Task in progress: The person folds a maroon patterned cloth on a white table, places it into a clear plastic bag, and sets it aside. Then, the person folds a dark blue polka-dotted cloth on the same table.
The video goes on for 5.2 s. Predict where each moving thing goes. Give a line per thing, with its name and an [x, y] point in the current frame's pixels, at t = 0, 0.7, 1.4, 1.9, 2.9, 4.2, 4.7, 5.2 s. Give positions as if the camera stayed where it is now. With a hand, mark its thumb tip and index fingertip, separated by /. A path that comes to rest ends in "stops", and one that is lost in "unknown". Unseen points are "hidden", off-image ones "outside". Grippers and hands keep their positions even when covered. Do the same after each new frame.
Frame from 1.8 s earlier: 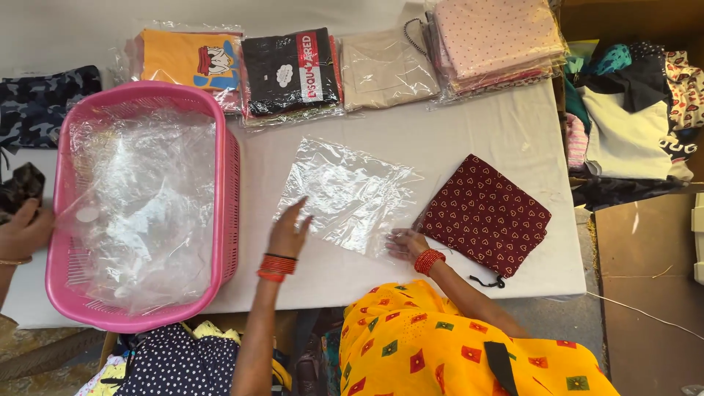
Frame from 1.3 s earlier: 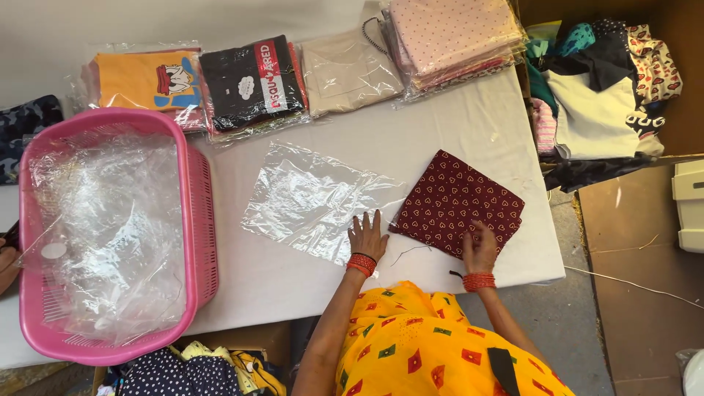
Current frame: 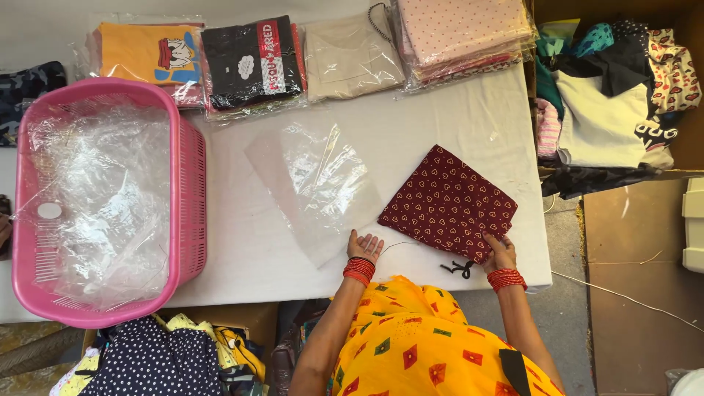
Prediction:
maroon heart-patterned cloth: [449, 205] [436, 211] [431, 211] [426, 200] [375, 236] [382, 227] [404, 222] [365, 192]
clear plastic bag: [317, 189] [317, 189] [317, 189] [317, 189] [303, 203] [301, 184] [348, 181] [363, 186]
left hand: [356, 229]/[362, 234] [429, 252]/[422, 239] [432, 247]/[418, 229] [391, 239]/[391, 227] [352, 218]/[352, 216] [359, 206]/[365, 197] [380, 218]/[392, 201] [409, 239]/[421, 217]
right hand: [484, 236]/[505, 233] [484, 219]/[512, 206] [468, 229]/[468, 201] [442, 235]/[446, 213] [424, 256]/[407, 241] [410, 251]/[396, 235] [425, 236]/[417, 219] [395, 237]/[394, 217]

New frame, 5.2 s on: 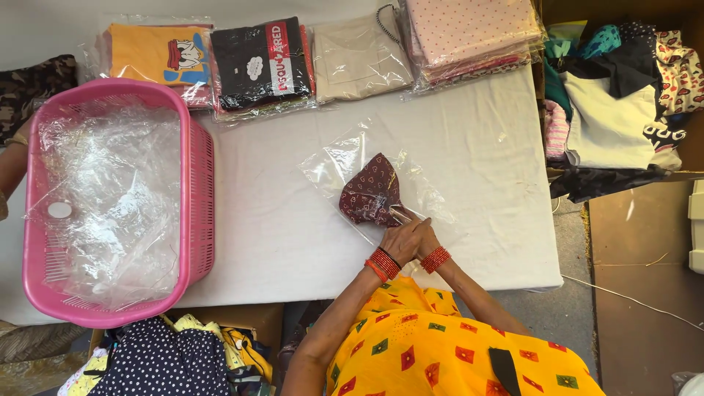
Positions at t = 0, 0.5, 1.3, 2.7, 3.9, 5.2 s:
maroon heart-patterned cloth: [371, 192] [357, 176] [373, 187] [373, 196] [364, 183] [368, 161]
clear plastic bag: [374, 185] [381, 192] [389, 204] [377, 201] [372, 193] [374, 177]
left hand: [415, 240]/[428, 217] [431, 248]/[431, 230] [322, 193]/[314, 195] [315, 190]/[318, 198] [358, 251]/[351, 231] [353, 227]/[332, 195]
right hand: [400, 237]/[400, 218] [379, 203]/[378, 177] [386, 231]/[372, 212] [348, 227]/[345, 201] [386, 220]/[379, 200] [419, 204]/[436, 181]

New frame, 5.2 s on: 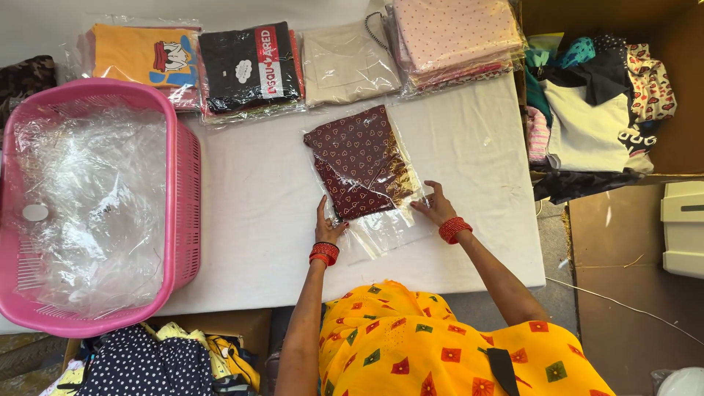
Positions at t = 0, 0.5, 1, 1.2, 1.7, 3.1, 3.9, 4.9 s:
maroon heart-patterned cloth: [361, 162] [364, 167] [364, 167] [366, 164] [374, 166] [381, 204] [384, 203] [388, 207]
clear plastic bag: [366, 178] [370, 183] [368, 176] [367, 167] [374, 167] [381, 207] [384, 207] [388, 211]
left hand: [346, 228]/[324, 196] [348, 240]/[337, 202] [342, 233]/[330, 194] [332, 221]/[336, 194] [313, 206]/[312, 205] [348, 215]/[323, 203] [351, 216]/[327, 205] [346, 226]/[340, 222]
right hand: [411, 205]/[428, 182] [428, 218]/[419, 199] [423, 209]/[418, 199] [426, 199]/[421, 185] [435, 192]/[435, 186] [413, 205]/[416, 178] [408, 174]/[415, 151] [437, 200]/[445, 199]

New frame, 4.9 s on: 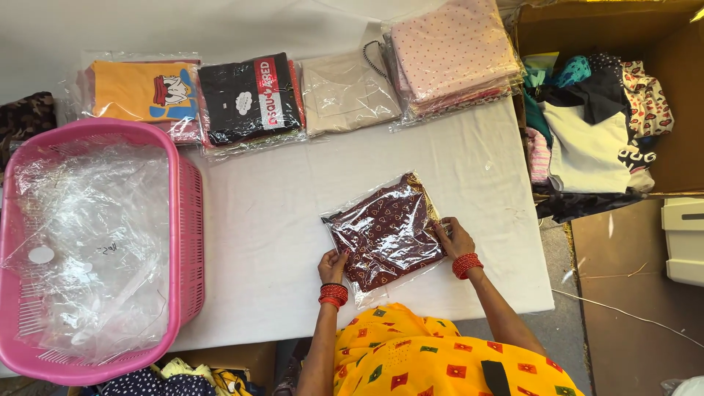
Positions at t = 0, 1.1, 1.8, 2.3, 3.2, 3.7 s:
maroon heart-patterned cloth: [387, 232] [420, 173] [454, 25] [457, 22] [463, 20] [464, 11]
clear plastic bag: [387, 235] [420, 176] [454, 28] [457, 25] [463, 22] [464, 13]
left hand: [346, 252]/[339, 248] [375, 200]/[348, 165] [421, 67]/[395, 52] [420, 65]/[410, 61] [403, 54]/[401, 64] [424, 56]/[394, 52]
right hand: [436, 225]/[444, 222] [471, 188]/[468, 182] [503, 40]/[506, 27] [509, 37]/[511, 31] stops

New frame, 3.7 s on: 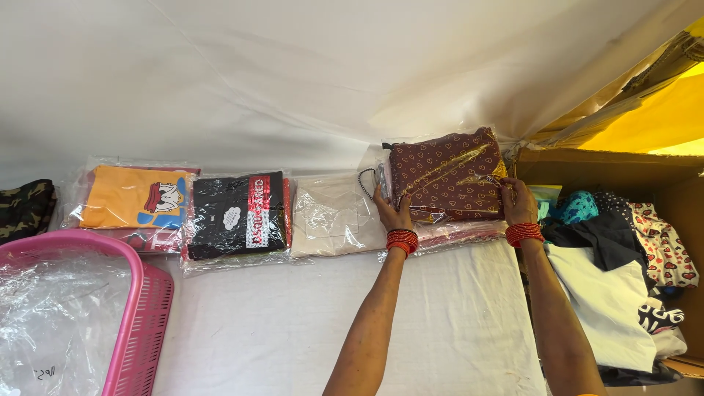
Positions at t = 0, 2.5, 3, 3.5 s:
maroon heart-patterned cloth: [447, 176] [422, 191] stops
clear plastic bag: [447, 178] [422, 194] stops
right hand: [503, 186]/[507, 179] outside/[401, 365] [402, 388]/[418, 364] outside/[414, 375]

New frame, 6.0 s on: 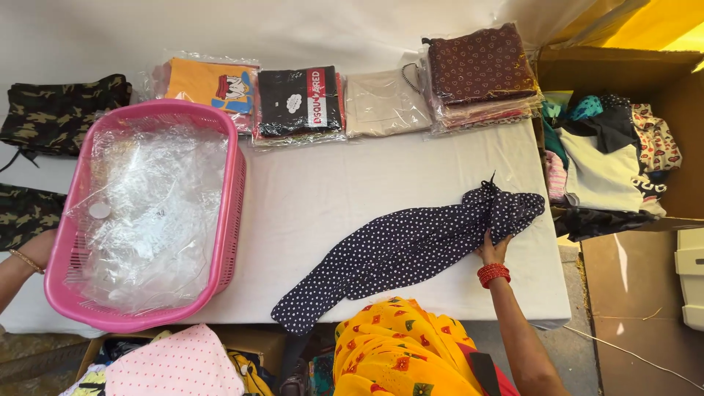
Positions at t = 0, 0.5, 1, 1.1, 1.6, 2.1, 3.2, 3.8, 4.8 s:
dark blue polka-dotted cloth: [405, 244] [406, 247] [414, 234] [423, 225] [430, 223] [586, 233] [395, 215] [400, 184] [380, 211]
right hand: [485, 229]/[505, 224] [488, 232]/[510, 230] [521, 196]/[519, 183] [525, 192]/[512, 179] [455, 221]/[469, 194] [455, 217]/[457, 200] [504, 238]/[531, 228] [556, 164]/[578, 159] [438, 186]/[447, 157]

